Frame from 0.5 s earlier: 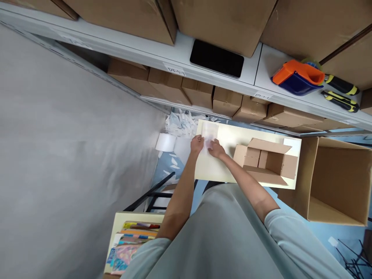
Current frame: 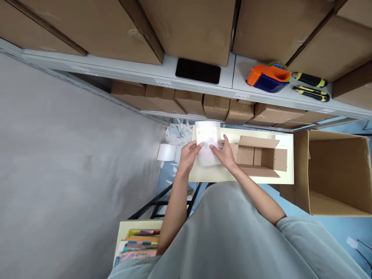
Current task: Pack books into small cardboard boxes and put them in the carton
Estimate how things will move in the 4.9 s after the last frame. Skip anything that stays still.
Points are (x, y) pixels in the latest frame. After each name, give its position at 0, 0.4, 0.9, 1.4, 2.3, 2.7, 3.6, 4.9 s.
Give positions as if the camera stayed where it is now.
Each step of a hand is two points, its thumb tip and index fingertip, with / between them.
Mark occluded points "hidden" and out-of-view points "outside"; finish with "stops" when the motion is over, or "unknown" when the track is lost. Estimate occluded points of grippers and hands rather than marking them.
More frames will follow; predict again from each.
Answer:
pink book in white foam sleeve: (208, 143) (256, 160) (282, 162) (276, 155) (268, 152) (260, 149) (260, 160) (274, 159)
left hand: (203, 144)/(202, 142) (242, 157)/(241, 154) (273, 160)/(266, 155) (271, 161)/(263, 159) (265, 157)/(256, 155) (252, 157)/(241, 149) (230, 162)/(223, 155) (247, 169)/(243, 158)

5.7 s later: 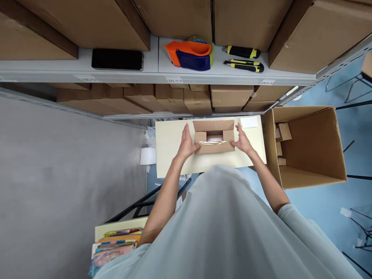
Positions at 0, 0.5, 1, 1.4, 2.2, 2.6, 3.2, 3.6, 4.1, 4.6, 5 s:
left hand: (202, 145)/(188, 123) (202, 147)/(201, 139) (198, 143)/(198, 142) (199, 142)/(199, 141) (199, 143)/(199, 142) stops
right hand: (230, 142)/(237, 122) (232, 139)/(231, 137) (232, 140)/(230, 139) stops

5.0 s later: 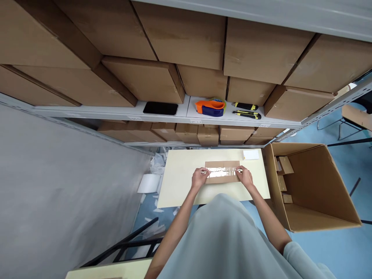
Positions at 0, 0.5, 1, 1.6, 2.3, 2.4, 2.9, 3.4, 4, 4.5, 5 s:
orange and blue tape dispenser: (210, 108) (210, 108) (210, 108) (208, 107) (217, 155) (218, 168) (221, 184) (221, 186) (215, 190) (216, 179) (219, 171)
left hand: (209, 172)/(209, 172) (209, 172)/(208, 173) (208, 169)/(208, 166) (208, 116)/(209, 108) (201, 168)/(196, 159) (202, 175)/(200, 167) (204, 182)/(206, 178) (205, 183)/(207, 182) (199, 184)/(202, 186) (196, 174)/(198, 177) (199, 172)/(200, 174)
right hand: (237, 171)/(236, 170) (237, 171)/(236, 170) (234, 168)/(234, 165) (208, 112)/(212, 108) (213, 164)/(218, 157) (215, 178)/(220, 172) (217, 196)/(225, 191) (217, 198)/(224, 193) (211, 200)/(217, 197) (212, 188)/(222, 186) (215, 179)/(226, 177)

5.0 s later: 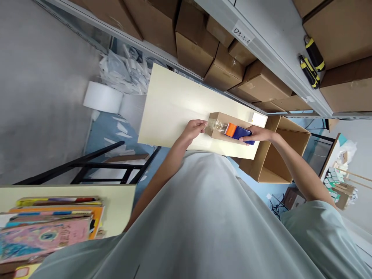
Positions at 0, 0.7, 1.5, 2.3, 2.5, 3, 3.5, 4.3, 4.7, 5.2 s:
small cardboard box: (229, 128) (229, 129) (231, 130) (231, 130) (230, 130) (230, 129) (227, 129) (238, 132) (234, 133) (234, 133)
orange and blue tape dispenser: (239, 133) (238, 133) (237, 135) (238, 134) (251, 136) (270, 141) (258, 139) (257, 140) (275, 99) (270, 28)
left hand: (210, 123)/(208, 125) (210, 126)/(206, 119) (228, 145)/(227, 114) (222, 140)/(221, 114) (223, 139)/(221, 114) (222, 141)/(220, 115) (220, 139)/(219, 115) (239, 145)/(242, 121) (267, 126)/(292, 109) (260, 63)/(284, 31)
right hand: (240, 143)/(246, 143) (238, 142)/(246, 143) (236, 144)/(244, 142) (240, 145)/(243, 140) (256, 146)/(253, 142) (276, 148)/(273, 146) (260, 145)/(263, 146) (259, 145)/(259, 143) (278, 112)/(275, 107) (280, 42)/(277, 38)

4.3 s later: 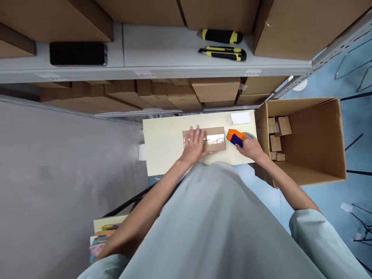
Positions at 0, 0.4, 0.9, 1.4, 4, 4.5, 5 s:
small cardboard box: (206, 140) (202, 142) (202, 142) (202, 142) (201, 144) (200, 144) (198, 143)
orange and blue tape dispenser: (239, 139) (196, 94) (151, 44) (154, 43) stops
left hand: (213, 152)/(203, 129) (195, 127)/(193, 99) (155, 79)/(150, 43) (161, 111)/(151, 93) (184, 140)/(185, 140) (176, 137)/(181, 139) (172, 138)/(178, 139)
right hand: (237, 144)/(241, 141) (197, 107)/(199, 103) (154, 53)/(159, 49) (191, 83)/(192, 71) (216, 131)/(216, 137) (221, 136)/(222, 136) (220, 134)/(222, 134)

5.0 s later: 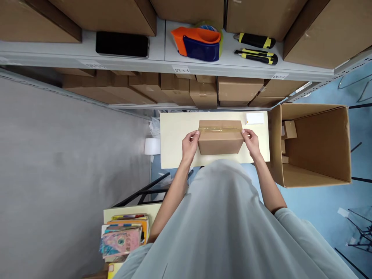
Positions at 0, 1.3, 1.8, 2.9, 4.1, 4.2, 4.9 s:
white label: hidden hidden hidden (253, 117) (267, 114) (268, 115) (267, 120)
left hand: (197, 131)/(199, 133) (204, 135)/(206, 138) (207, 144)/(206, 142) (249, 119)/(241, 112) (257, 126)/(259, 118) stops
right hand: (242, 130)/(241, 131) (246, 133)/(246, 141) (243, 143)/(241, 145) (248, 123)/(244, 122) (276, 113)/(274, 109) (277, 114)/(276, 110) (277, 122)/(276, 118)

